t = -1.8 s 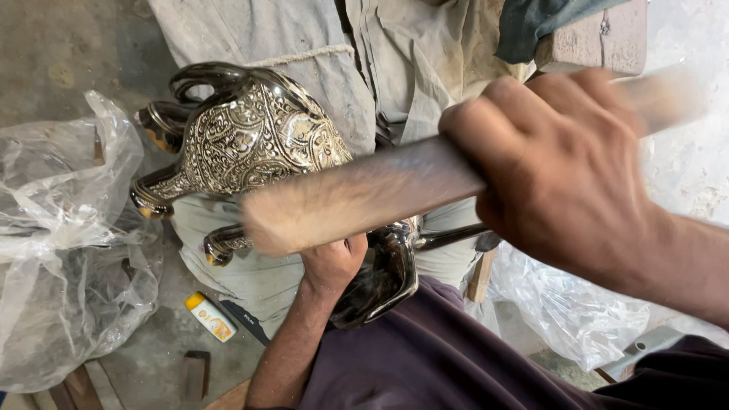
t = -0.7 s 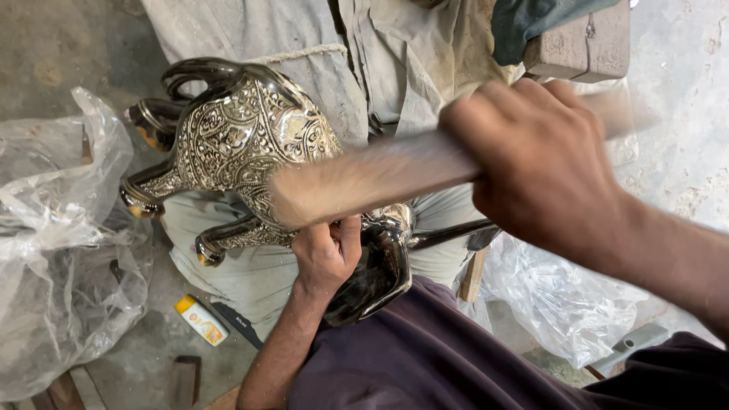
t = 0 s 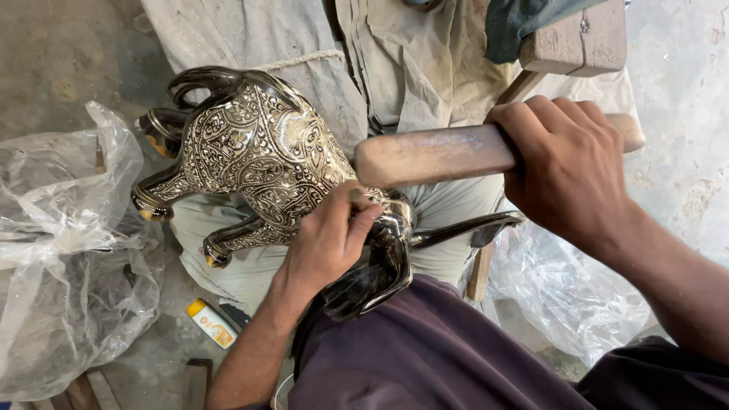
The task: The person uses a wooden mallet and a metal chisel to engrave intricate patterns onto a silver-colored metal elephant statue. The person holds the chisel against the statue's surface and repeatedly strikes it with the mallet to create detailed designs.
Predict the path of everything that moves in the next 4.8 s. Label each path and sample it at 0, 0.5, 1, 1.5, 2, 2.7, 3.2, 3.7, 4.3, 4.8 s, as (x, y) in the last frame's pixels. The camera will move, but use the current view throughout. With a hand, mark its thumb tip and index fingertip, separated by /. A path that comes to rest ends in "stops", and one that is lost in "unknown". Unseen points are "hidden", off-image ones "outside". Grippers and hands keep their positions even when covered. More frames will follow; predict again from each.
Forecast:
flat wooden mallet stick: (501, 149) (511, 160) (536, 117) (497, 163) (499, 157) (499, 148) (541, 138) (525, 175) (512, 165) (468, 197)
small metal chisel: (361, 202) (373, 204) (385, 206) (386, 205) (387, 205) (388, 203) (387, 198) (334, 228) (342, 218) hidden
left hand: (376, 213)/(365, 193) (388, 221)/(380, 196) (390, 218)/(381, 191) (382, 219)/(376, 197) (386, 221)/(384, 190) (387, 219)/(387, 185) (385, 217)/(387, 180) (352, 226)/(351, 216) (363, 218)/(342, 204) (350, 227)/(341, 211)
right hand: (504, 138)/(500, 118) (511, 148)/(504, 137) (496, 161)/(497, 150) (493, 152)/(488, 138) (502, 153)/(496, 141) (508, 155)/(500, 134) (495, 157)/(504, 139) (526, 182)/(514, 153) (528, 186)/(531, 130) (501, 195)/(467, 140)

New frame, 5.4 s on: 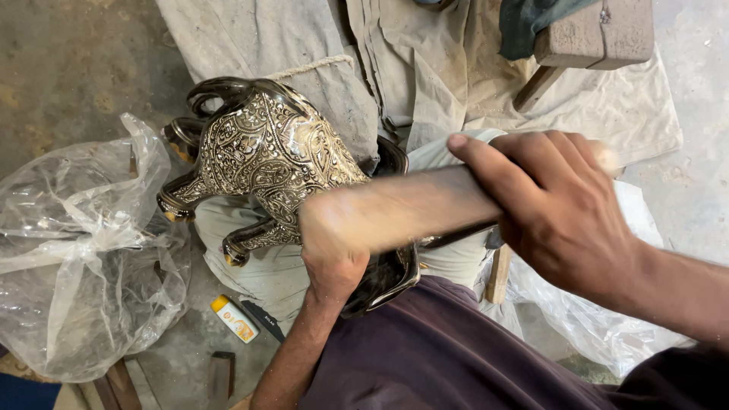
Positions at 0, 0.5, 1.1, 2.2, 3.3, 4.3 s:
flat wooden mallet stick: (461, 196) (495, 187) (515, 186) (503, 150) (502, 113) (490, 147)
small metal chisel: hidden hidden hidden (344, 220) (376, 199) (380, 196)
left hand: (355, 231)/(347, 218) (366, 232)/(361, 222) (361, 222)/(349, 207) (370, 212)/(353, 214) (388, 212)/(378, 186) (388, 213)/(381, 183)
right hand: (490, 195)/(462, 137) (475, 181)/(460, 162) (486, 165)/(474, 155) (500, 139)/(480, 122) (488, 177)/(491, 154) (505, 162)/(499, 133)

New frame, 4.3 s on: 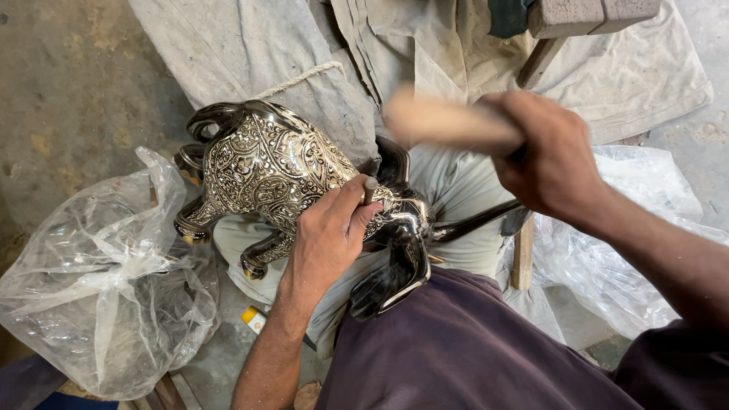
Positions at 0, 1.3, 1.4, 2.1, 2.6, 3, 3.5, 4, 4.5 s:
flat wooden mallet stick: (473, 126) (516, 137) (495, 105) (501, 130) (517, 129) (523, 119) (511, 172) (518, 124) (481, 148)
small metal chisel: (369, 190) (363, 183) (362, 180) (383, 177) (384, 176) (386, 176) (383, 178) (381, 173) (328, 218)
left hand: (379, 206)/(369, 177) (375, 196)/(361, 172) (375, 196)/(362, 168) (387, 196)/(377, 164) (386, 199)/(378, 166) (388, 197)/(381, 168) (384, 198)/(383, 166) (386, 194)/(378, 163) (353, 208)/(336, 210)
right hand: (491, 140)/(480, 110) (516, 135)/(499, 120) (503, 145)/(509, 125) (520, 185)/(512, 138) (513, 177)/(520, 128) (510, 176)/(522, 129) (527, 185)/(502, 145) (508, 183)/(515, 139) (497, 129)/(473, 106)

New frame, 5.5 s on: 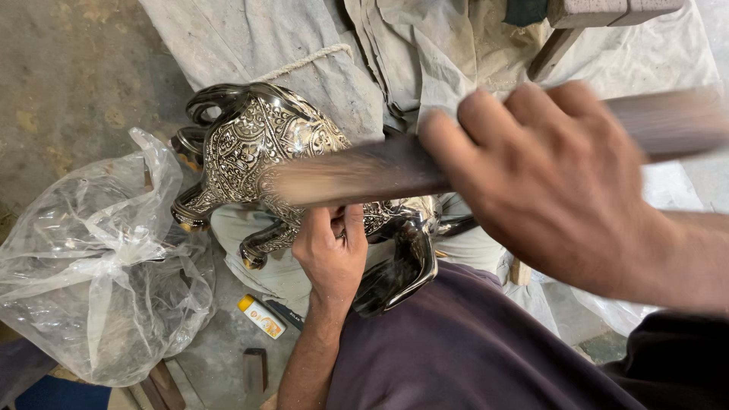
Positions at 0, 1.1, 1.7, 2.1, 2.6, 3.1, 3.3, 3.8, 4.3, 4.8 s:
flat wooden mallet stick: (496, 154) (560, 163) (553, 169) (527, 196) (504, 201) (517, 202) (510, 201) (527, 164) (515, 111) (544, 140)
small metal chisel: (337, 213) (418, 169) (422, 174) (423, 176) (423, 177) (421, 172) (418, 169) (390, 155) (391, 161) (396, 166)
left hand: (356, 203)/(343, 203) (411, 190)/(414, 159) (412, 193)/(418, 165) (411, 193)/(421, 166) (407, 195)/(417, 167) (409, 193)/(426, 165) (410, 189)/(424, 154) (401, 178)/(389, 142) (402, 180)/(388, 159) (405, 182)/(391, 163)
right hand: (454, 151)/(466, 122) (511, 227)/(543, 169) (505, 222)/(540, 171) (507, 227)/(530, 180) (511, 241)/(523, 194) (517, 236)/(534, 185) (515, 228)/(532, 182) (542, 196)/(544, 146) (539, 150)/(533, 100) (544, 138)/(532, 92)

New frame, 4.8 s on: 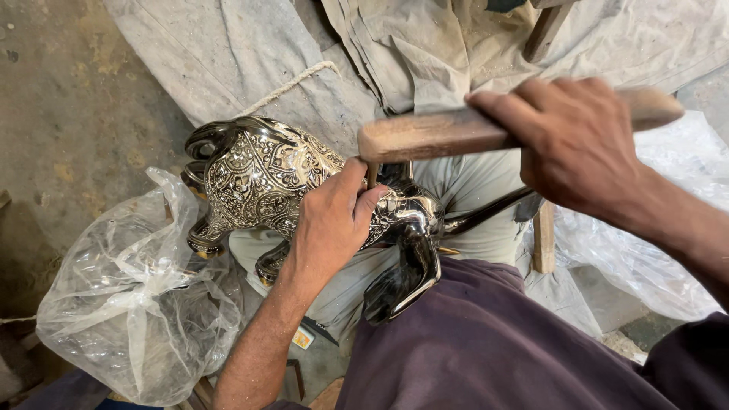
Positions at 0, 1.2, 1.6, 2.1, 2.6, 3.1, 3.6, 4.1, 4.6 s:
flat wooden mallet stick: (518, 125) (531, 145) (501, 102) (477, 136) (408, 146) (426, 146) (477, 129) (462, 132) (406, 154)
small metal chisel: (372, 173) (374, 167) (371, 156) (333, 209) (336, 223) (336, 215) (339, 216) (340, 223) (337, 224)
left hand: (384, 187)/(366, 171) (387, 181)/(371, 154) (383, 178)/(365, 151) (354, 205)/(335, 200) (356, 207)/(337, 211) (354, 209)/(340, 208) (358, 209)/(346, 211) (360, 206)/(346, 211) (357, 205)/(342, 202)
right hand: (519, 123)/(497, 79) (536, 157)/(510, 114) (526, 146)/(517, 101) (511, 140)/(480, 95) (418, 117)/(395, 98) (427, 138)/(410, 119) (428, 146)/(425, 117) (439, 138)/(416, 121) (433, 117)/(421, 109)

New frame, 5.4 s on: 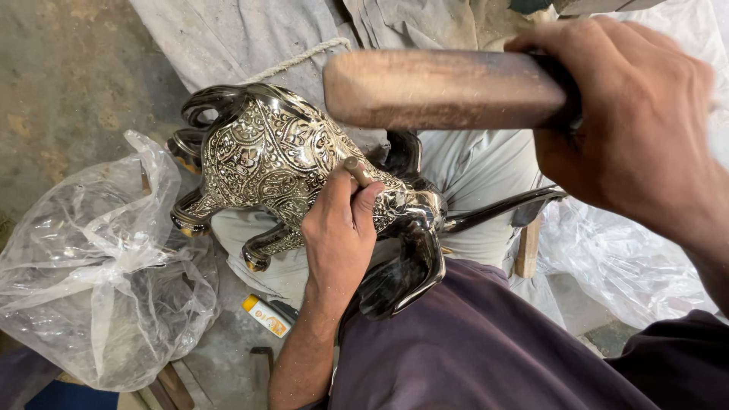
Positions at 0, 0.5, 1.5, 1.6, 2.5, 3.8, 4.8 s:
flat wooden mallet stick: (513, 91) (518, 107) (668, 135) (697, 171) (504, 207) (547, 61) (527, 99)
small metal chisel: (360, 174) (357, 188) (240, 256) (205, 271) (207, 319) (367, 138) (375, 145)
left hand: (382, 181)/(364, 172) (385, 184)/(366, 187) (264, 240)/(240, 240) (225, 257)/(199, 257) (225, 311)/(207, 305) (384, 160)/(361, 133) (385, 161)/(374, 145)
right hand: (540, 106)/(533, 43) (499, 99)/(491, 82) (602, 184)/(604, 180) (646, 172)/(663, 167) (484, 239)/(495, 218) (535, 126)/(554, 53) (537, 108)/(506, 75)

